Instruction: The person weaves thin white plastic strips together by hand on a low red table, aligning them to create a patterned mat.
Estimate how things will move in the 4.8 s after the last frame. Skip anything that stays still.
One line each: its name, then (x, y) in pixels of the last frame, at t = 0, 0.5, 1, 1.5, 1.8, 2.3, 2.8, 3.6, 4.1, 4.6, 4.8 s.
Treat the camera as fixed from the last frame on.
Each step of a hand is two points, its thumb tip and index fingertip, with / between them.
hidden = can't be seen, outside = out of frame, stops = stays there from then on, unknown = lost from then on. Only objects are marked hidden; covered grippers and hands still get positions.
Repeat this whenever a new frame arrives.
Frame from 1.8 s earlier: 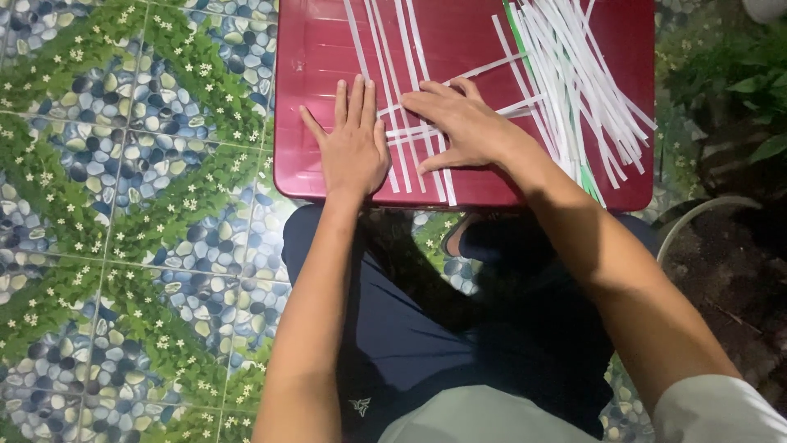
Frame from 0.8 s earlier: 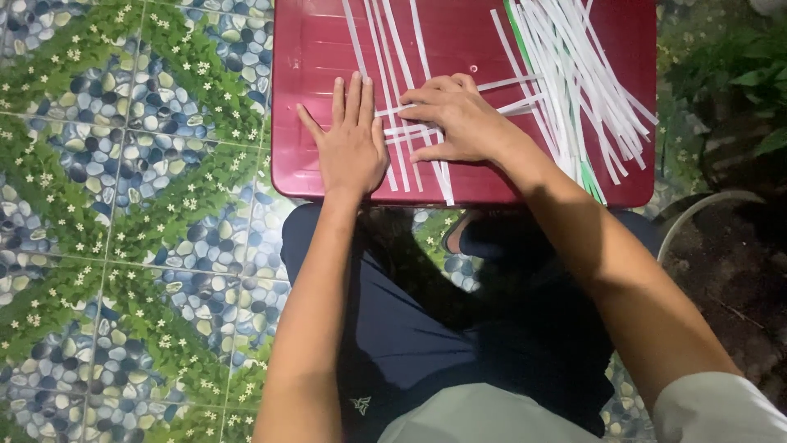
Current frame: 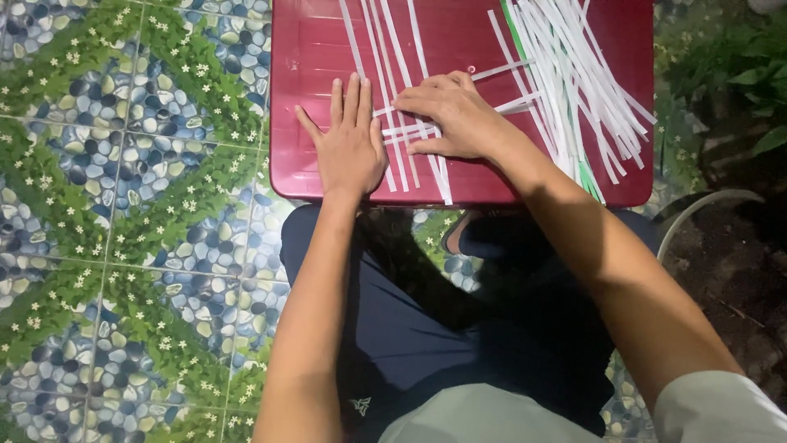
right hand: (409, 155)/(394, 103) (400, 183)/(388, 111) (410, 176)/(390, 100) (430, 180)/(404, 108) (435, 174)/(407, 107) (420, 178)/(402, 99) (421, 140)/(413, 103) (422, 163)/(410, 106) (440, 171)/(430, 97) (447, 149)/(431, 77) (436, 178)/(411, 101)

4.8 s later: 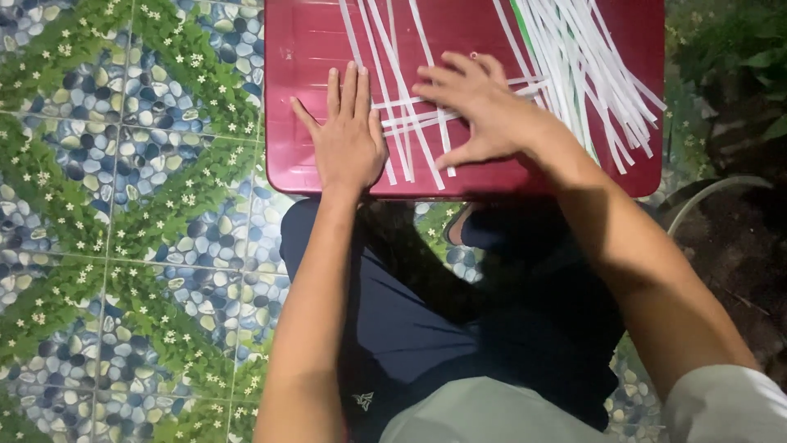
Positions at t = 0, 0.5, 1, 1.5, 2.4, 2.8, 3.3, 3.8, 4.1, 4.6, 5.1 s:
left hand: (375, 110)/(363, 66) (375, 110)/(364, 66) (375, 110)/(364, 66) (371, 116)/(366, 84) (375, 119)/(370, 77) (373, 118)/(366, 78) (373, 121)/(366, 77) (379, 115)/(386, 67) (435, 106)/(419, 52) (421, 117)/(411, 73) (416, 119)/(409, 76)
right hand: (438, 171)/(410, 90) (431, 163)/(411, 92) (421, 144)/(407, 97) (417, 118)/(405, 95) (404, 140)/(383, 93) (396, 150)/(380, 84) (407, 158)/(389, 73) (412, 150)/(404, 71) (423, 142)/(404, 70) (418, 145)/(410, 69) (429, 146)/(426, 79)

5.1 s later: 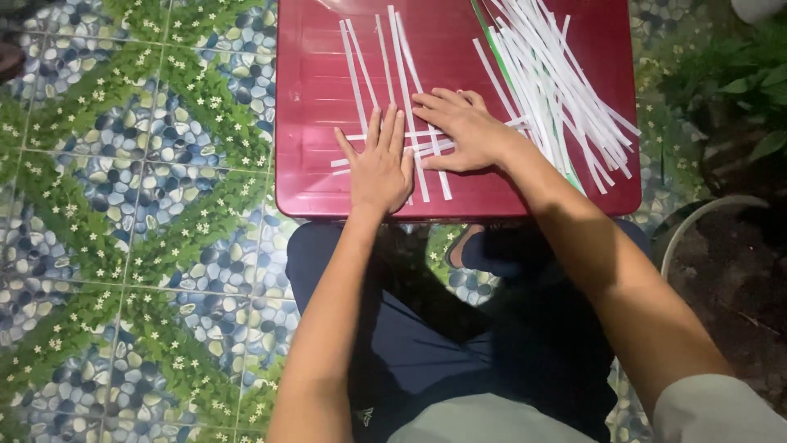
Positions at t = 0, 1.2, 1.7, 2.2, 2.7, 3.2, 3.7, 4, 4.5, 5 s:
right hand: (420, 172)/(416, 115) (441, 144)/(436, 99) (469, 144)/(471, 144) (469, 145)/(468, 142) (471, 139)/(468, 133) (471, 138)/(468, 131) (471, 133)/(472, 126) (468, 132)/(466, 121) (467, 138)/(461, 128) (463, 153)/(459, 148)

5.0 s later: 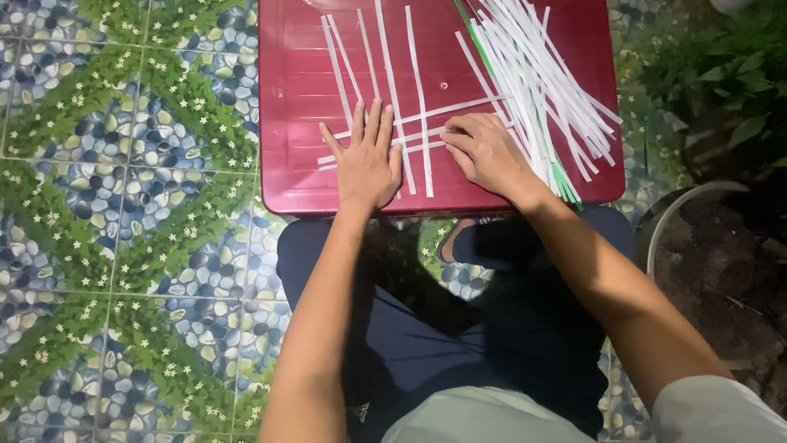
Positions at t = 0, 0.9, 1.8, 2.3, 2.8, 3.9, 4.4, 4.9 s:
woven lattice of white plastic strips: (395, 133) (393, 132) (394, 134) (386, 114) (392, 127) (384, 135) stops
left hand: (398, 146)/(391, 108) (398, 145)/(392, 107) (445, 110)/(439, 58) (425, 115)/(406, 75) (428, 126)/(419, 94) (287, 236)/(274, 229) (294, 222)/(257, 195) (345, 134)/(335, 98)
right hand: (448, 146)/(444, 140) (439, 134)/(430, 121) (447, 131)/(435, 122) (433, 119)/(425, 106) (411, 93)/(403, 77) (417, 111)/(405, 85) (391, 174)/(367, 121) (388, 184)/(366, 127)

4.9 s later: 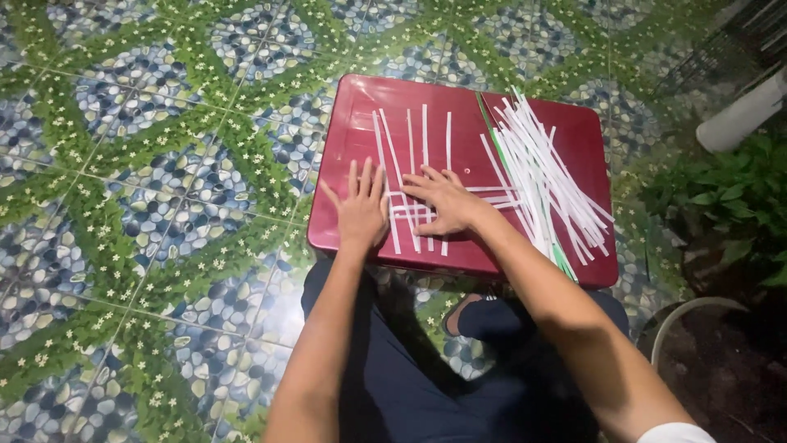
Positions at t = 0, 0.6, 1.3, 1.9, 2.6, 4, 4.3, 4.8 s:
single white plastic strip: hidden hidden hidden hidden hidden (547, 185) (535, 170) (521, 177)
left hand: (386, 195)/(384, 167) (385, 199)/(386, 173) (385, 199)/(386, 175) (385, 198)/(385, 174) (385, 199)/(386, 173) (436, 194)/(430, 166) stops
right hand: (415, 239)/(404, 192) (410, 238)/(398, 190) (448, 190)/(451, 156) (500, 169)/(508, 158) (447, 214)/(447, 180) (519, 146)/(517, 146) (511, 137)/(508, 131) (488, 147)/(481, 144)

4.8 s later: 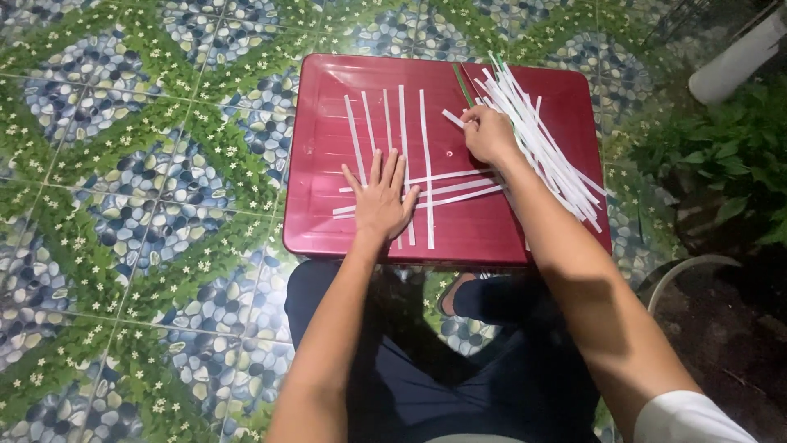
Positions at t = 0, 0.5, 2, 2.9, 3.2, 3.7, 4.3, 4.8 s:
single white plastic strip: (507, 155) (503, 159) (497, 144) (478, 151) (475, 148) (469, 145) (467, 144) (462, 143)
right hand: (469, 124)/(462, 121) (460, 136)/(454, 132) (453, 124)/(445, 122) (430, 141)/(426, 137) (434, 144)/(425, 137) (434, 144)/(422, 137) (431, 145)/(428, 136) (427, 148)/(425, 140)

